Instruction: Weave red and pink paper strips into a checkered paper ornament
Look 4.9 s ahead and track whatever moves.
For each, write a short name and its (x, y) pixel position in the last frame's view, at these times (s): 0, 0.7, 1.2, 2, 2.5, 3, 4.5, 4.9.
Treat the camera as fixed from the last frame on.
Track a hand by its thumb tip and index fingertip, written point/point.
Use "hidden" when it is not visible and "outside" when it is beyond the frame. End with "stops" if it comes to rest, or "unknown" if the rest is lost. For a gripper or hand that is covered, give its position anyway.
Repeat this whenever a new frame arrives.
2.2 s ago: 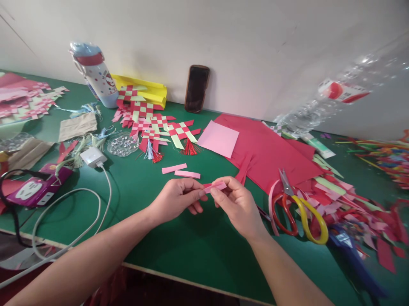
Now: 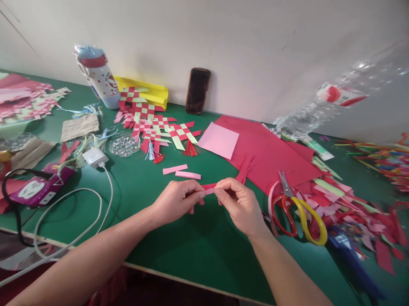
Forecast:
pink paper strip: (210, 191) (179, 169) stops
red paper strip: (242, 173) (240, 177) (243, 179) (213, 189) (210, 194) (206, 195) (208, 196) (211, 189)
left hand: (206, 193)/(202, 202) (174, 166)/(177, 160) (180, 168)/(185, 157) (204, 191)/(203, 199) (207, 184)/(203, 194) (205, 181)/(204, 185) (209, 205)/(212, 204) (212, 199)/(204, 195)
right hand: (214, 188)/(217, 196) (239, 180)/(238, 171) (246, 172)/(241, 166) (225, 186)/(215, 182) (220, 195)/(207, 194) (214, 206)/(200, 202) (214, 188)/(216, 191) (223, 181)/(225, 186)

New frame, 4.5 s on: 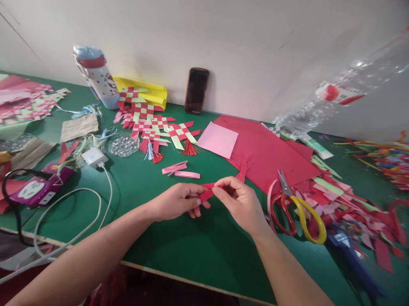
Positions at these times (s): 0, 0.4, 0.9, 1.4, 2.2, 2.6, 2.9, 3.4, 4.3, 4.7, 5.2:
red paper strip: (206, 195) (209, 187) (210, 186) (209, 186) (209, 186) (207, 187) (208, 187) (213, 194) (208, 188) (196, 174) (177, 163)
left hand: (208, 204)/(211, 203) (211, 198)/(203, 195) (206, 193)/(201, 192) (205, 192)/(201, 192) (203, 190)/(200, 194) (203, 191)/(201, 197) (201, 188)/(199, 196) (204, 195)/(202, 202) (202, 190)/(199, 198) (189, 177)/(189, 181) (172, 164)/(174, 159)
right hand: (213, 187)/(215, 190) (222, 180)/(224, 185) (220, 182)/(223, 185) (218, 182)/(222, 185) (218, 184)/(220, 187) (210, 189)/(213, 192) (215, 186)/(213, 190) (204, 195)/(206, 194) (216, 183)/(217, 188) (243, 171)/(240, 167) (240, 179)/(245, 172)

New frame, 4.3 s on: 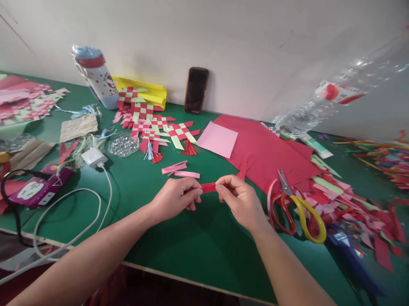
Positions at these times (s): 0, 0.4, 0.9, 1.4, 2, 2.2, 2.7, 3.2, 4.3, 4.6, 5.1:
red paper strip: (208, 188) (196, 174) (177, 163) stops
red paper strip: (243, 169) (243, 169) (243, 176) (243, 174) (212, 194) (206, 196) (205, 193) (207, 193) (214, 186) stops
left hand: (202, 190)/(199, 198) (189, 177)/(189, 181) (172, 164)/(174, 159) (192, 180)/(198, 167) (195, 183)/(199, 185) (203, 189)/(197, 202) (209, 196)/(214, 189) (213, 210)/(217, 189) (212, 200)/(206, 195) (210, 195)/(202, 194) (208, 192)/(202, 193)
right hand: (216, 183)/(217, 188) (243, 171)/(240, 167) (240, 179)/(245, 171) (241, 174)/(239, 167) (216, 198)/(208, 190) (207, 200)/(204, 189) (209, 192)/(206, 184) (210, 191)/(205, 184) (214, 185)/(218, 188) (213, 186)/(217, 190) (211, 187)/(217, 192)

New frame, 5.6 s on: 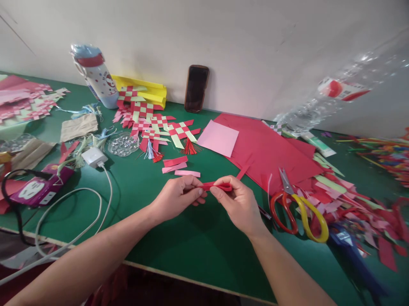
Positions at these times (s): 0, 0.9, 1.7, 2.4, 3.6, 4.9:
red paper strip: (213, 186) (210, 185) (210, 187) (195, 169) (183, 167) (183, 167)
red paper strip: (243, 172) (243, 172) (243, 172) (240, 178) (213, 187) (203, 188)
left hand: (206, 190)/(203, 192) (206, 190)/(202, 191) (208, 191)/(202, 194) (183, 173)/(185, 175) (204, 193)/(203, 201) (211, 189)/(205, 197)
right hand: (211, 187)/(215, 191) (218, 180)/(222, 190) (215, 183)/(216, 191) (240, 174)/(238, 164) (225, 185)/(217, 181) (204, 200)/(201, 179)

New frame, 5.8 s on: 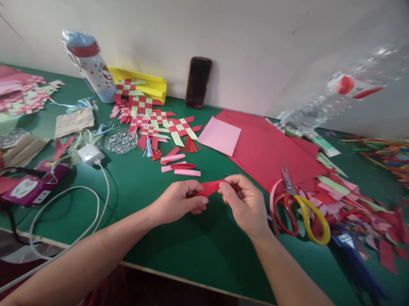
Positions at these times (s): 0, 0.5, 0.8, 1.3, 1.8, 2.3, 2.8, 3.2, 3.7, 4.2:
left hand: (210, 200)/(202, 201) (208, 203)/(204, 199) (210, 197)/(204, 195) (208, 189)/(202, 193) (206, 192)/(202, 193) (204, 192)/(202, 196) (202, 187)/(201, 191) (202, 188)/(201, 192) (205, 190)/(202, 194) (203, 187)/(202, 191)
right hand: (221, 182)/(223, 188) (217, 184)/(219, 189) (218, 185)/(218, 189) (216, 187)/(217, 189) (213, 189)/(213, 187) (209, 190)/(208, 189) (212, 189)/(213, 183) (214, 188)/(216, 191) (211, 190)/(212, 194) (218, 183)/(218, 190)

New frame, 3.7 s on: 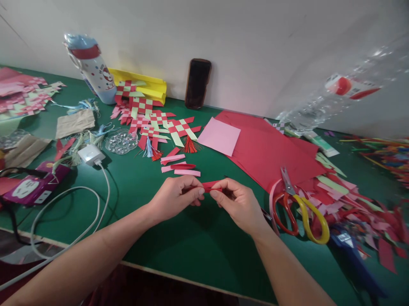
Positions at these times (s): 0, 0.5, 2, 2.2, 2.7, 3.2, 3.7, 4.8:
red paper strip: (210, 186) (210, 185) (210, 186) (210, 185) (203, 175) (186, 155) stops
pink paper strip: (270, 203) (270, 203) (270, 203) (270, 203) (270, 203) (275, 205) (227, 194) (208, 202)
left hand: (205, 190)/(202, 194) (202, 187)/(201, 191) (203, 189)/(202, 192) (201, 185)/(200, 189) (197, 176)/(193, 179) (189, 164)/(178, 148) (214, 200)/(218, 183) (217, 206)/(213, 203)
right hand: (210, 189)/(212, 193) (217, 183)/(217, 190) (211, 188)/(212, 191) (219, 183)/(218, 187) (258, 172)/(256, 168) (267, 190)/(281, 206) (229, 180)/(229, 189) (217, 188)/(204, 182)

